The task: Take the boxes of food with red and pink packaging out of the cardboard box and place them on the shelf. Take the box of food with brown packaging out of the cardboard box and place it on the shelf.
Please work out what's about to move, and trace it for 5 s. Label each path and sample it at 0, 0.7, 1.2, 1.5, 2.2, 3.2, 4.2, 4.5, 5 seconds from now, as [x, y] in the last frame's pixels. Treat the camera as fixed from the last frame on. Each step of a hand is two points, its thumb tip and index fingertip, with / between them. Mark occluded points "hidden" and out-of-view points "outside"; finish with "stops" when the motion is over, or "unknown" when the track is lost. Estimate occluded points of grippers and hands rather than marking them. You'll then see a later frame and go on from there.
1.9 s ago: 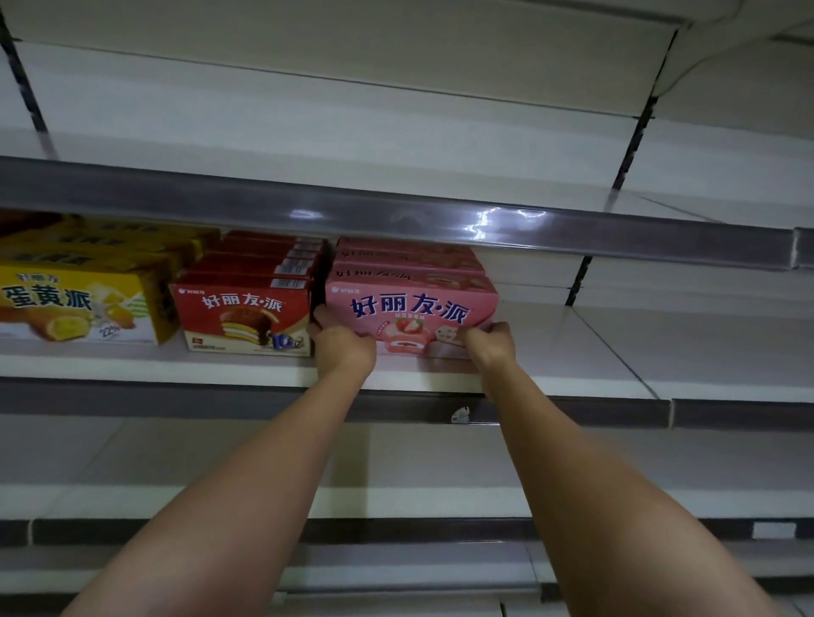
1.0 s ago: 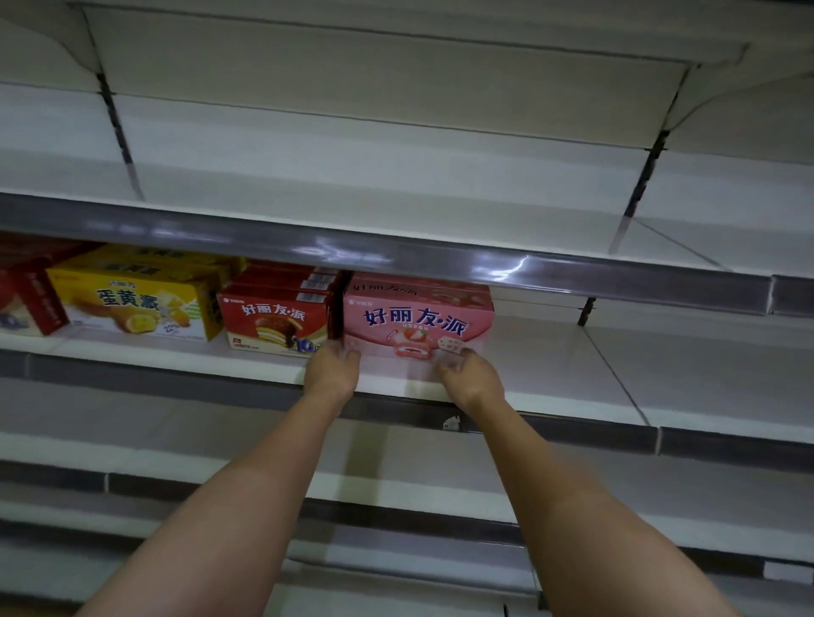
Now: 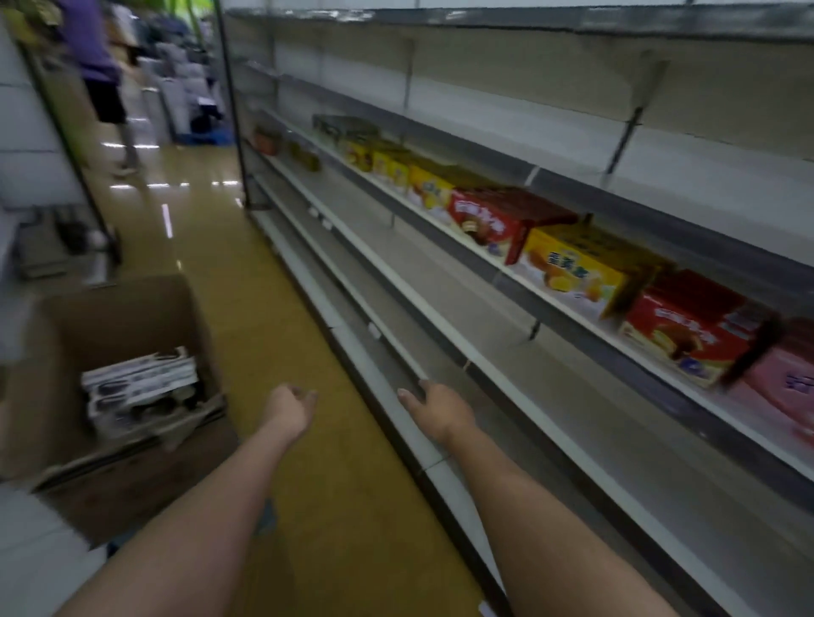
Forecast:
brown and white cocoa pie box: [146, 397] [146, 397] [146, 397] [146, 397] [144, 396] [132, 378] [178, 270] [228, 305] [315, 342]
left hand: [310, 389]/[298, 394] [64, 412]/[51, 415] [78, 379]/[66, 376] [89, 383]/[77, 380] [130, 408]/[111, 386] [109, 368]/[51, 371] [180, 253]/[187, 262] [202, 271]/[219, 281] [313, 309]/[332, 295]
right hand: [399, 388]/[423, 380] [156, 372]/[189, 360] [135, 344]/[148, 344] [135, 355]/[148, 343] [153, 393]/[152, 371] [137, 377]/[149, 371] [155, 270]/[167, 252] [227, 260]/[236, 283] [341, 319]/[393, 315]

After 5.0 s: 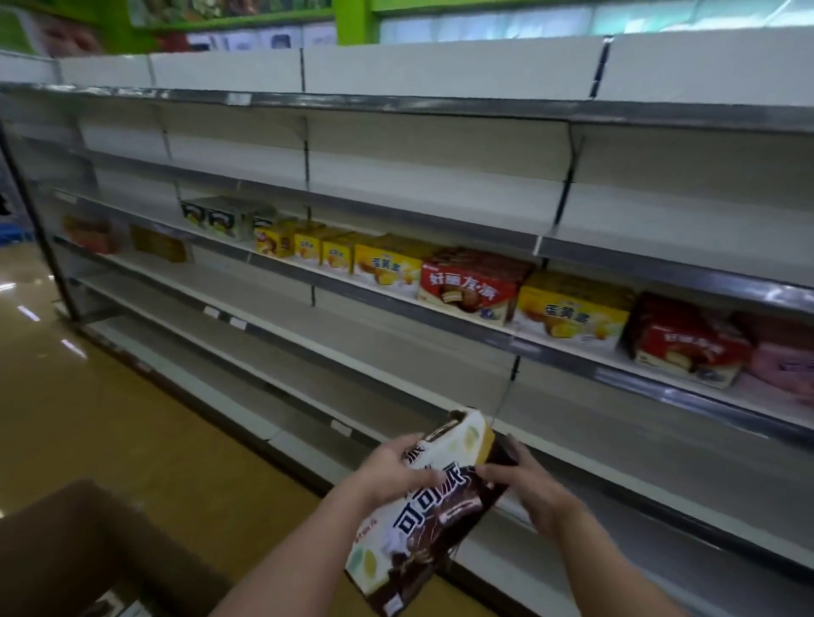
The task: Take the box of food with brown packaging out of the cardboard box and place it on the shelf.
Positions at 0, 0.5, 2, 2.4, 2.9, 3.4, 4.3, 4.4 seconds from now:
brown and white cocoa pie box: [430, 509] [721, 482] outside outside outside outside outside outside
left hand: [450, 478]/[431, 441] [640, 466]/[557, 430] outside outside outside outside outside outside
right hand: [471, 471]/[497, 433] [796, 513]/[772, 509] outside outside outside outside outside outside

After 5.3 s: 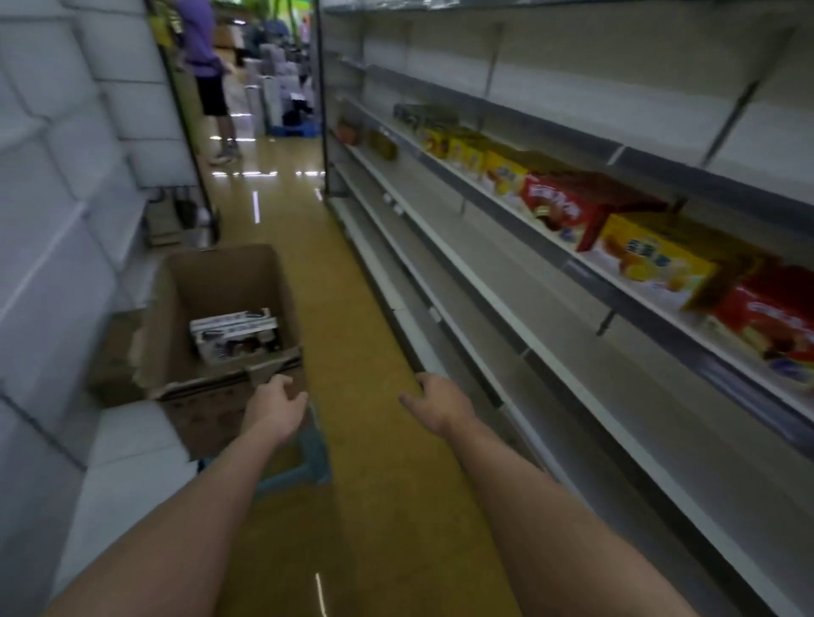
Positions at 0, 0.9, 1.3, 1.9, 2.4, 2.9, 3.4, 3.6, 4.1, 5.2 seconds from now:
brown and white cocoa pie box: [239, 338] [239, 338] [239, 338] [232, 335] [230, 344] [222, 306] [225, 266] [247, 255] [273, 253] [491, 326]
left hand: [302, 387]/[288, 379] [197, 320]/[183, 319] [211, 322]/[198, 317] [218, 334]/[208, 326] [217, 343]/[214, 332] [205, 301]/[160, 302] [220, 243]/[209, 263] [241, 232]/[225, 248] [259, 237]/[259, 250] [456, 291]/[442, 295]
right hand: [395, 390]/[416, 377] [255, 292]/[263, 288] [244, 300]/[248, 293] [241, 332]/[244, 319] [241, 338]/[238, 329] [227, 302]/[235, 299] [233, 248]/[240, 254] [249, 236]/[275, 228] [264, 218]/[267, 241] [539, 314]/[546, 337]

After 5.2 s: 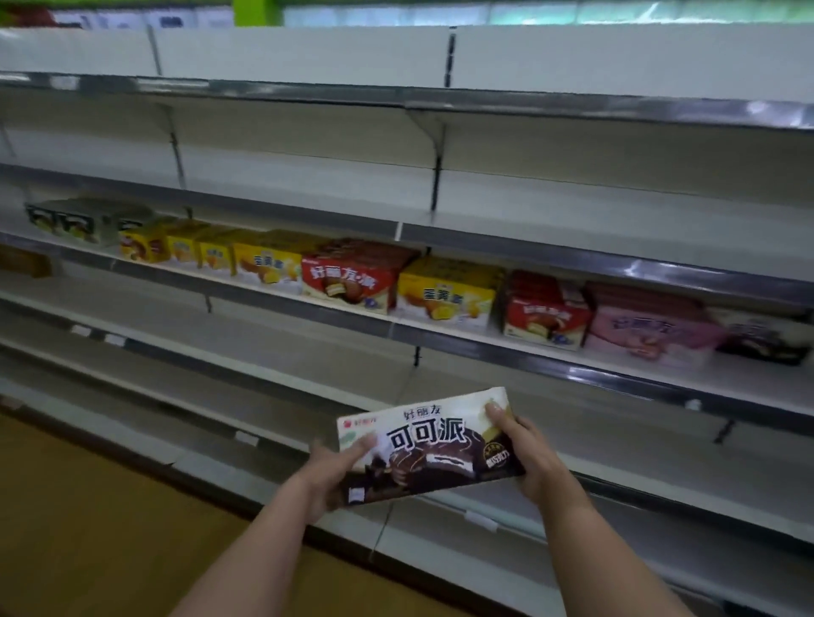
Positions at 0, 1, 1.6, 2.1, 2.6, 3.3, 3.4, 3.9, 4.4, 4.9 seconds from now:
brown and white cocoa pie box: [430, 447] [759, 438] [805, 394] [772, 384] [746, 360] [727, 345] [727, 347] [705, 350] stops
left hand: [384, 437]/[342, 440] [733, 429]/[697, 405] [788, 376]/[755, 364] [798, 378]/[749, 369] [777, 357]/[730, 349] [764, 353]/[706, 332] [761, 355]/[706, 333] [761, 364]/[727, 351] [693, 429]/[664, 413] [512, 613]/outside
right hand: [478, 411]/[481, 424] outside outside outside outside outside outside outside [769, 403]/[747, 385] [598, 526]/[567, 489]

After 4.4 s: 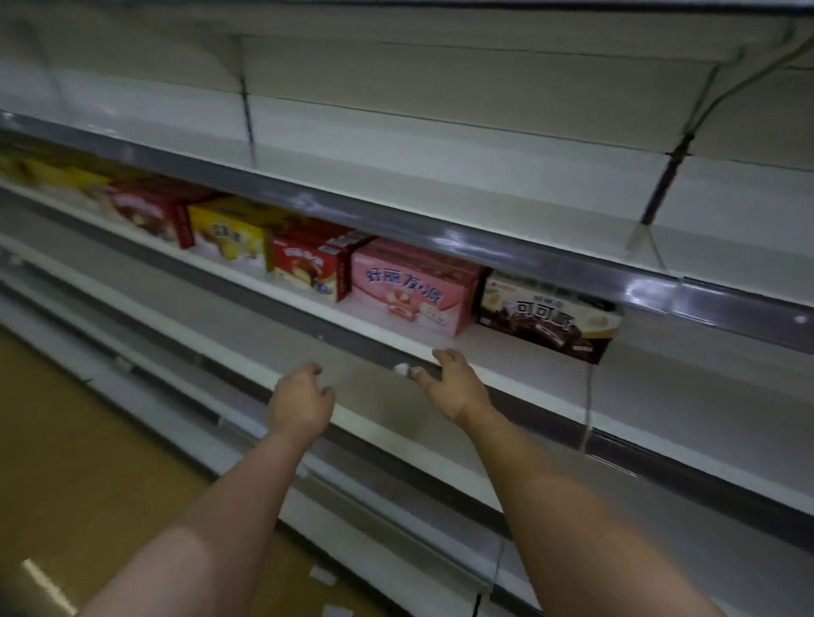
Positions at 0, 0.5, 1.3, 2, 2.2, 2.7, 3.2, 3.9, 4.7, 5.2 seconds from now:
left hand: [326, 384]/[316, 366] outside outside outside outside outside outside outside outside outside
right hand: [413, 365]/[433, 347] [77, 457]/[130, 424] outside outside outside outside outside outside outside outside

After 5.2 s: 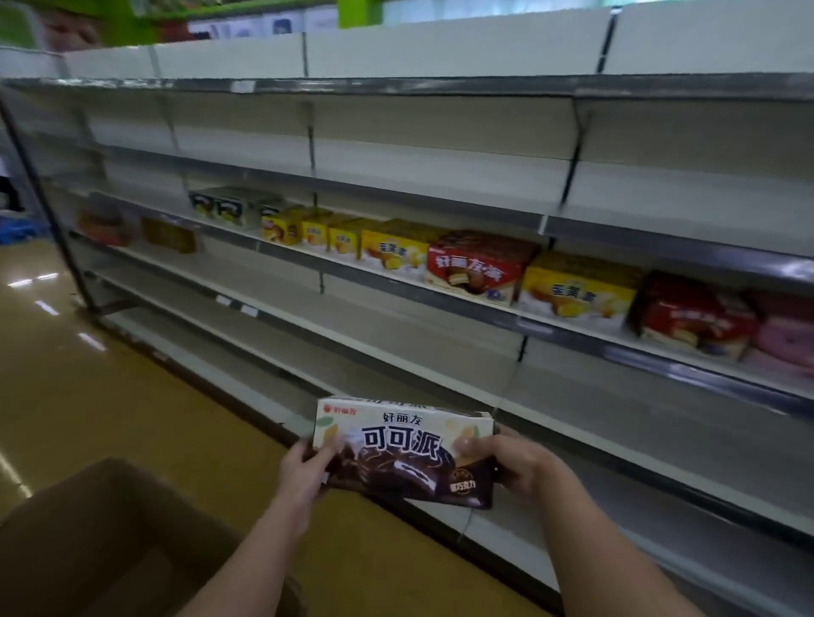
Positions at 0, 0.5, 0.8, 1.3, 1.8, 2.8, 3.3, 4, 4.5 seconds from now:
brown and white cocoa pie box: [404, 450] [610, 478] [754, 501] outside outside outside outside outside outside
left hand: [341, 439]/[322, 438] [578, 453]/[562, 438] [742, 473]/[723, 459] outside outside outside outside [765, 395]/[739, 384] [627, 370]/[608, 358]
right hand: [455, 454]/[458, 437] [696, 493]/[721, 497] outside outside outside outside outside outside [717, 345]/[718, 339]

